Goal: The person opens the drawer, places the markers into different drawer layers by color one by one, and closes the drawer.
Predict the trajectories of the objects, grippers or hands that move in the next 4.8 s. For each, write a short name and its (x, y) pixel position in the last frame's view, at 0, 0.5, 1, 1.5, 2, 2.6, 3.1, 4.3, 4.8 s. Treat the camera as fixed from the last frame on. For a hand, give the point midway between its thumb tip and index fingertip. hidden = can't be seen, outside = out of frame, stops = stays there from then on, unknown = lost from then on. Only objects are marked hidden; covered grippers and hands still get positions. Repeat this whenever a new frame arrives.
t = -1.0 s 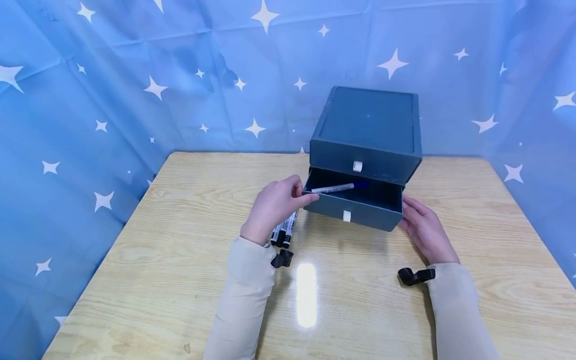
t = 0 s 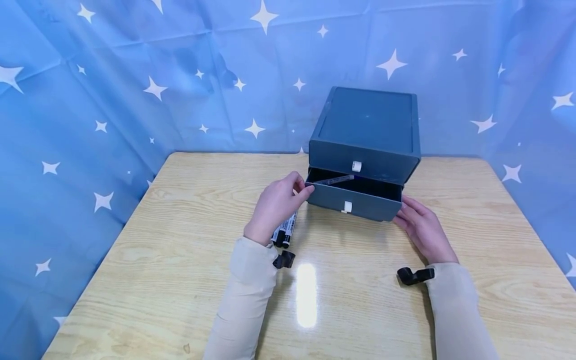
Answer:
dark teal middle drawer: (352, 200) (352, 197) (354, 195) (354, 192) (354, 189) stops
left hand: (314, 191) (317, 190) (319, 186) (322, 184) (324, 185) (333, 194) (343, 206) (356, 214) (361, 218)

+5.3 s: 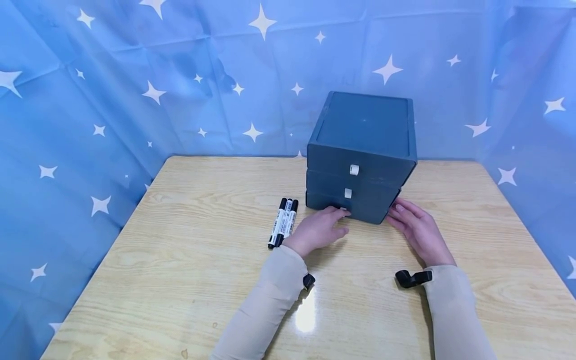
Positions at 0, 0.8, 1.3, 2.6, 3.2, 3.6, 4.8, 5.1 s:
dark teal bottom drawer: (347, 209) (346, 215) (345, 220) (344, 231) stops
left hand: (357, 222) (356, 230) (357, 240) (352, 261) (355, 266) (358, 263) (309, 212) (298, 200)

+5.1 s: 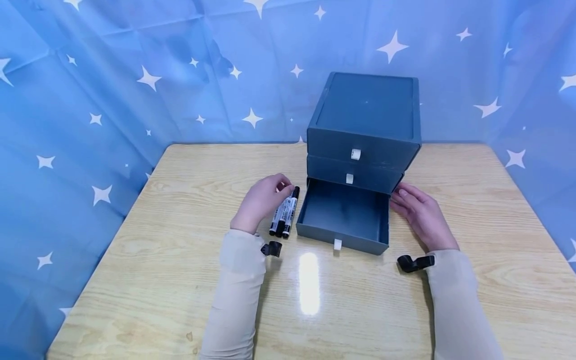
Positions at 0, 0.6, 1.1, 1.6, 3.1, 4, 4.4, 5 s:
black-capped white marker: (278, 212) (278, 212) (278, 212) (277, 214) (277, 212) (291, 190) (312, 196) (326, 206)
left hand: (299, 188) (292, 186) (295, 191) (295, 194) (293, 191) (295, 178) (306, 184) (318, 196)

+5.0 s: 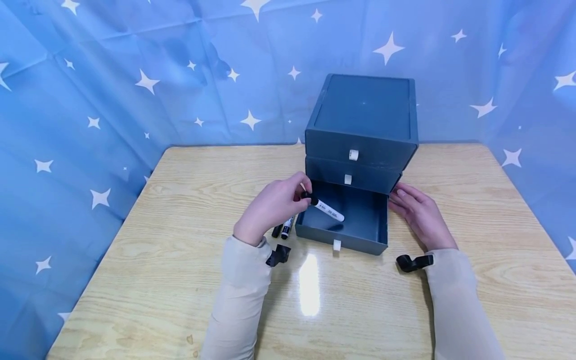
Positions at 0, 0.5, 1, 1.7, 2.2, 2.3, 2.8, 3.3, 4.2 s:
black-capped white marker: (324, 207) (329, 214) (334, 216) (343, 223) (343, 225) (343, 234) hidden hidden hidden
left hand: (316, 196) (322, 203) (323, 206) (327, 212) (327, 214) (327, 213) (325, 209) (310, 196) (293, 203)

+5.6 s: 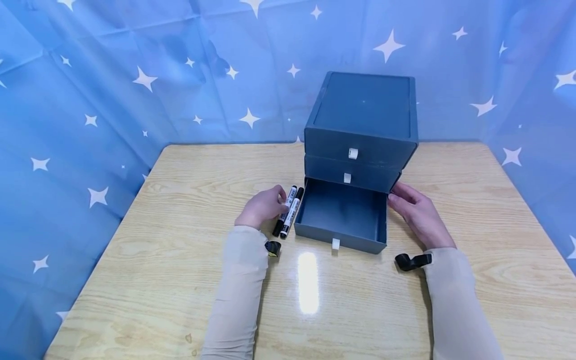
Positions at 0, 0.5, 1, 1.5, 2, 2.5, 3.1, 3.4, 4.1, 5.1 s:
black-capped white marker: (285, 210) (284, 210) (282, 208) (285, 198) (295, 193) (323, 202) (336, 214) (337, 216) (339, 228) (332, 229)
left hand: (294, 204) (296, 195) (293, 203) (293, 197) (301, 192) (330, 201) (344, 215) (347, 215) (347, 218) (342, 214)

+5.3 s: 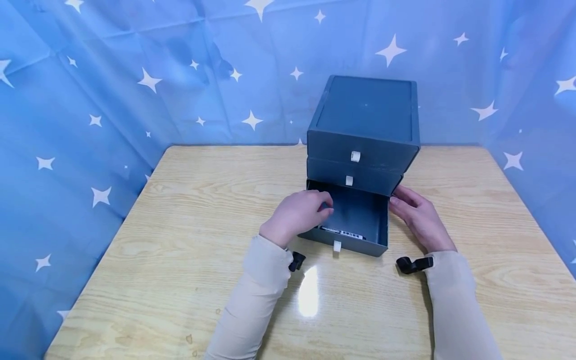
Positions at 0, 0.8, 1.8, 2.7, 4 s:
black-capped white marker: (304, 209) (304, 209) (304, 209) (295, 215) (291, 210)
left hand: (338, 211) (316, 197) (307, 202) (305, 198) (303, 204)

